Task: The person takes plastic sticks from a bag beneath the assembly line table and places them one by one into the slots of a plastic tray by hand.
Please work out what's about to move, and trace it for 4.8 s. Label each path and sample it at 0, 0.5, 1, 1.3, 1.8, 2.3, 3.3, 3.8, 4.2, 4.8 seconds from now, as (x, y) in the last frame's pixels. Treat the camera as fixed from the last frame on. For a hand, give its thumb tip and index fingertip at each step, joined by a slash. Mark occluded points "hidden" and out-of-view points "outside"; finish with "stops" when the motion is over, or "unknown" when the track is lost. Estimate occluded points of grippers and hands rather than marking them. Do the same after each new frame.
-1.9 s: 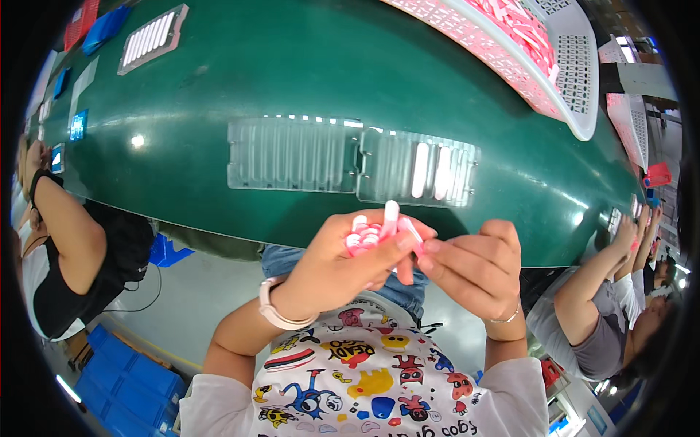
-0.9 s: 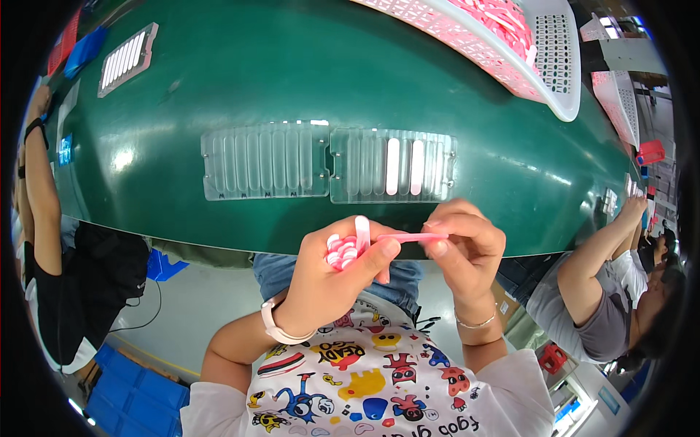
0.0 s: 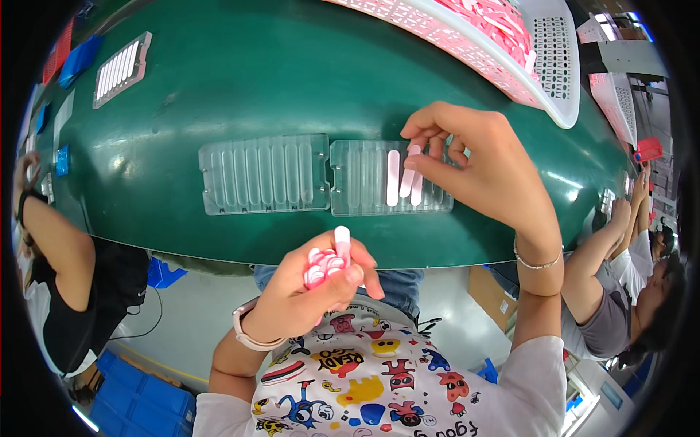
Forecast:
bunch of pink sticks: (324, 265) (306, 266) (320, 264) (368, 238) (395, 251) (385, 256) (343, 257) (342, 256) (348, 253) (350, 252)
pink plastic stick: hidden (357, 284) (397, 262) (444, 247) (455, 192) (458, 175) (420, 190) (419, 209) (429, 196) (425, 184)
pink plastic stick: hidden hidden hidden hidden hidden hidden (366, 233) (375, 246) (383, 241) (384, 239)
left hand: (359, 270)/(365, 266) (347, 266)/(336, 266) (365, 258)/(375, 250) (363, 227)/(390, 181) (368, 256)/(402, 201) (371, 253)/(403, 210) (369, 240)/(395, 221) (380, 252)/(386, 266) (388, 247)/(392, 259) (389, 249)/(396, 254)
right hand: (423, 163)/(415, 137) (393, 250)/(397, 214) (410, 263)/(418, 256) (445, 246)/(458, 249) (458, 208)/(471, 201) (462, 194)/(458, 178) (427, 214)/(437, 209) (435, 218)/(442, 225) (440, 224)/(452, 219) (438, 221)/(432, 176)

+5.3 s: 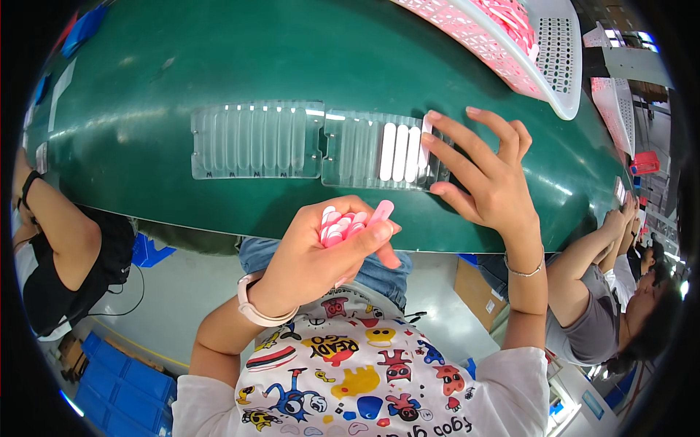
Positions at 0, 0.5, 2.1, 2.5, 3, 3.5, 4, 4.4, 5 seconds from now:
bunch of pink sticks: (342, 226) (345, 231) (341, 249) (346, 234) (334, 231) (317, 226) (326, 241) (328, 236) (304, 229)
pink plastic stick: (425, 140) (423, 161) (415, 158) stops
pink plastic stick: (381, 214) (385, 220) (428, 161) stops
pink plastic stick: hidden hidden hidden hidden (405, 200) (392, 135) (383, 151) (390, 145) (390, 145)
pink plastic stick: hidden hidden hidden hidden hidden hidden (353, 231) (356, 227) (394, 119)
left hand: (384, 224)/(390, 236) (386, 231)/(386, 243) (348, 195)/(370, 217) (359, 208)/(379, 222) (368, 225)/(368, 221) (326, 235)/(358, 202) (333, 255)/(359, 189) (331, 251)/(352, 191) (304, 233)/(329, 195)
right hand: (433, 187)/(435, 146) (422, 204)/(433, 165) (368, 258)/(385, 222) (368, 251)/(382, 238) (409, 195)/(407, 177) (388, 133)/(390, 98) (375, 164)/(383, 123) (358, 231)/(356, 223) (404, 119)/(408, 111)

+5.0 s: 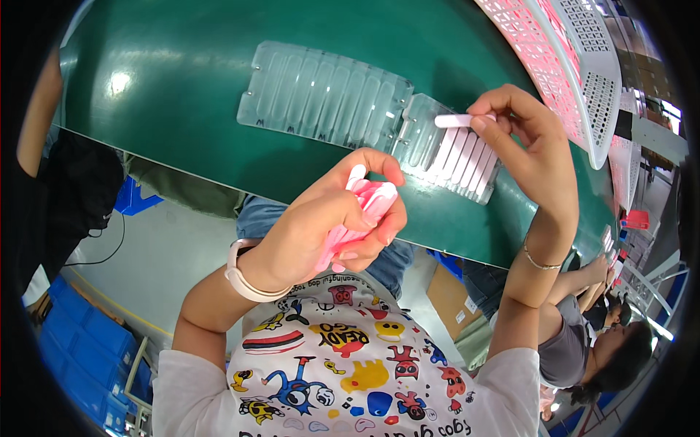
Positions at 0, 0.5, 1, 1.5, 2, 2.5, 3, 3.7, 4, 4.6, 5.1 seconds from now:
bunch of pink sticks: (364, 208) (361, 205) (359, 195) (353, 202) (227, 146) (269, 89) (262, 91) (264, 95) (264, 101) (291, 98) (345, 160)
clear slotted tray: (450, 150) (450, 150) (450, 150) (450, 150) (450, 150) (450, 150) (450, 150) (450, 150) (450, 150) (473, 128) (181, 31)
pink plastic stick: (462, 121) (433, 144) (132, 36) stops
pink plastic stick: hidden (409, 200) (413, 197) (408, 219) (438, 121) (324, 40) (314, 35) (443, 120) (417, 155) (459, 115) (177, 35)
left hand: (369, 212)/(396, 178) (406, 211)/(412, 194) (400, 187)/(408, 190) (386, 192)/(403, 196) (255, 117)/(269, 102) (269, 84)/(269, 69) (264, 86)/(264, 70) (268, 96)/(266, 76) (267, 98)/(266, 82) (277, 107)/(282, 72) (320, 155)/(327, 134)
right hand: (475, 125)/(479, 118) (442, 131)/(460, 107) (429, 192)/(427, 180) (422, 208)/(422, 191) (451, 120)/(454, 107) (428, 88)/(432, 67) (316, 38)/(333, 33) (439, 124)/(443, 105) (421, 157)/(442, 107) (454, 167)/(498, 90) (194, 65)/(167, 3)

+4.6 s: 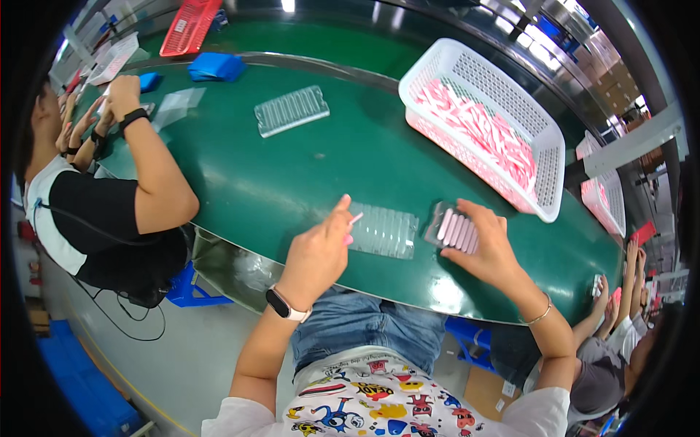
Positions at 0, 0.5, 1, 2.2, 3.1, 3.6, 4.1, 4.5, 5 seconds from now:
bunch of pink sticks: (351, 227) (383, 262) (356, 270) (243, 205) (236, 207) (348, 279) (382, 287) (350, 267) (373, 276)
clear slotted tray: (454, 229) (278, 174) (262, 161) stops
clear slotted tray: (292, 110) (292, 110) (337, 113) (348, 177) (374, 174) (407, 201) stops
pink plastic stick: (444, 224) (268, 174) (232, 169) (241, 166) stops
pink plastic stick: hidden hidden hidden hidden hidden (380, 266) (426, 276) (430, 261) (427, 246)
left hand: (343, 232)/(346, 212) (368, 261)/(372, 248) (354, 276)/(352, 263) (242, 207)/(234, 195) (236, 202)/(232, 196) (368, 270)/(368, 266) (403, 287)/(400, 274) (362, 259)/(360, 252) (391, 270)/(391, 264)
right hand: (449, 257)/(463, 202) (286, 200)/(267, 151) (354, 134)/(350, 103) (248, 155)/(255, 151) (390, 191)/(387, 166) (407, 266)/(406, 248) (429, 277)/(428, 265) (440, 279)/(439, 267) (423, 262)/(427, 233)

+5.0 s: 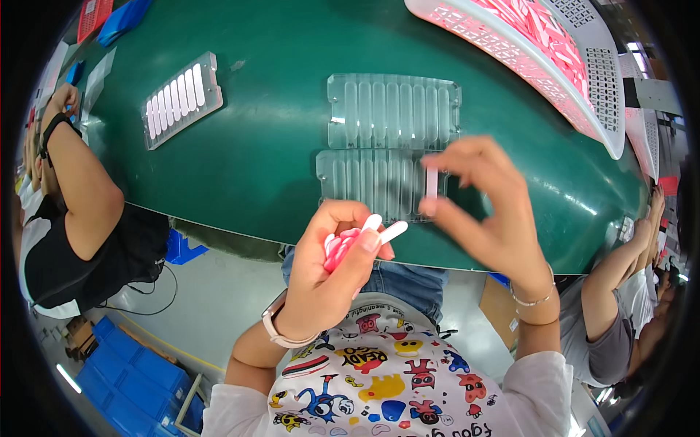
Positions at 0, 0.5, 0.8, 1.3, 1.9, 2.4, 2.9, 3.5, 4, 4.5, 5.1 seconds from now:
bunch of pink sticks: (342, 246) (329, 234) (327, 240) (302, 234) (323, 234) (318, 243) (342, 268) (354, 303) (308, 257) (268, 238) (379, 178)
clear slotted tray: (380, 184) (380, 184) (380, 184) (380, 184) (380, 184) (380, 184) (380, 184) (380, 184) (380, 184) (377, 182) (453, 200)
pink plastic stick: (431, 186) (431, 186) (431, 186) (431, 186) (431, 186) (431, 186) (431, 186) (431, 186) (431, 186) (429, 194) (490, 211)
pink plastic stick: hidden (412, 241) (407, 244) (416, 180) (416, 195) (416, 195) (420, 179) (417, 187) (417, 187) (421, 188) (486, 210)
pink plastic stick: hidden (402, 250) (394, 252) (374, 233) (431, 204) (405, 185) (407, 188) (407, 188) (407, 188) (405, 182) (472, 207)
pink plastic stick: hidden (364, 212) (352, 226) (322, 215) (346, 215) (345, 211) (392, 247) (427, 255) (397, 181) (392, 175) (433, 191)
left hand: (370, 235)/(371, 220) (358, 218)/(366, 204) (375, 241)/(357, 212) (355, 226)/(331, 202) (368, 222)/(369, 215) (348, 223)/(374, 226) (391, 258)/(376, 250) (399, 273)/(399, 265) (332, 251)/(351, 245) (295, 211)/(303, 208) (410, 168)/(413, 168)
right hand: (424, 210)/(429, 165) (430, 278)/(424, 277) (433, 267)/(430, 266) (432, 170)/(421, 135) (431, 224)/(431, 205) (420, 176)/(422, 138) (435, 175)/(438, 135) (438, 247)/(443, 237) (404, 166)/(405, 148) (407, 222)/(405, 141) (458, 241)/(477, 188)

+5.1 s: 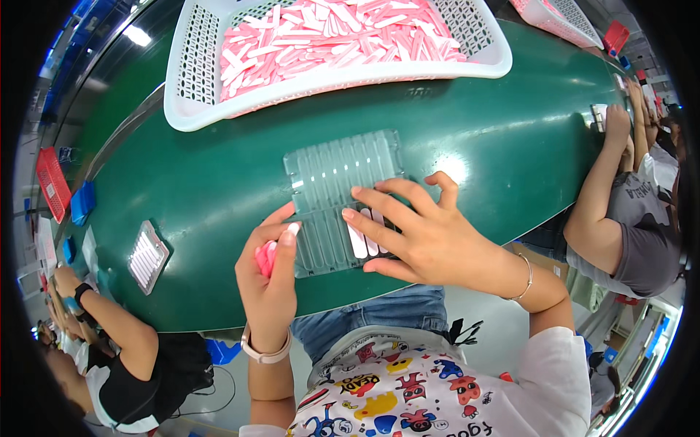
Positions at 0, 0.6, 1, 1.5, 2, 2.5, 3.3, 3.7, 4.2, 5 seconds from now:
bunch of pink sticks: (268, 257) (312, 306) (286, 293) (273, 297) (279, 296) (286, 302) (310, 310) (308, 302) (267, 288) (261, 321)
pink plastic stick: (312, 245) (351, 239) stops
pink plastic stick: hidden (365, 293) (367, 287) (347, 228) (337, 230) stops
pink plastic stick: hidden hidden hidden (306, 305) (321, 274) (333, 244) (331, 238) stops
pink plastic stick: hidden hidden hidden hidden (284, 276) (292, 283) (330, 293) (353, 276) (320, 280) (342, 266)
left hand: (287, 236)/(295, 232) (357, 297)/(355, 286) (318, 288)/(319, 281) (283, 303)/(294, 301) (301, 282)/(299, 278) (287, 283)/(312, 278) (330, 305)/(315, 258) (329, 290)/(337, 279) (272, 273)/(293, 268) (271, 293)/(269, 293)
right hand: (375, 267)/(356, 217) (367, 311)/(342, 264) (377, 297)/(365, 298) (355, 223)/(353, 214) (348, 235)/(333, 210) (336, 227)/(339, 216) (338, 298)/(332, 290) (356, 278)/(349, 268) (339, 281)/(335, 275) (362, 281)/(359, 284)

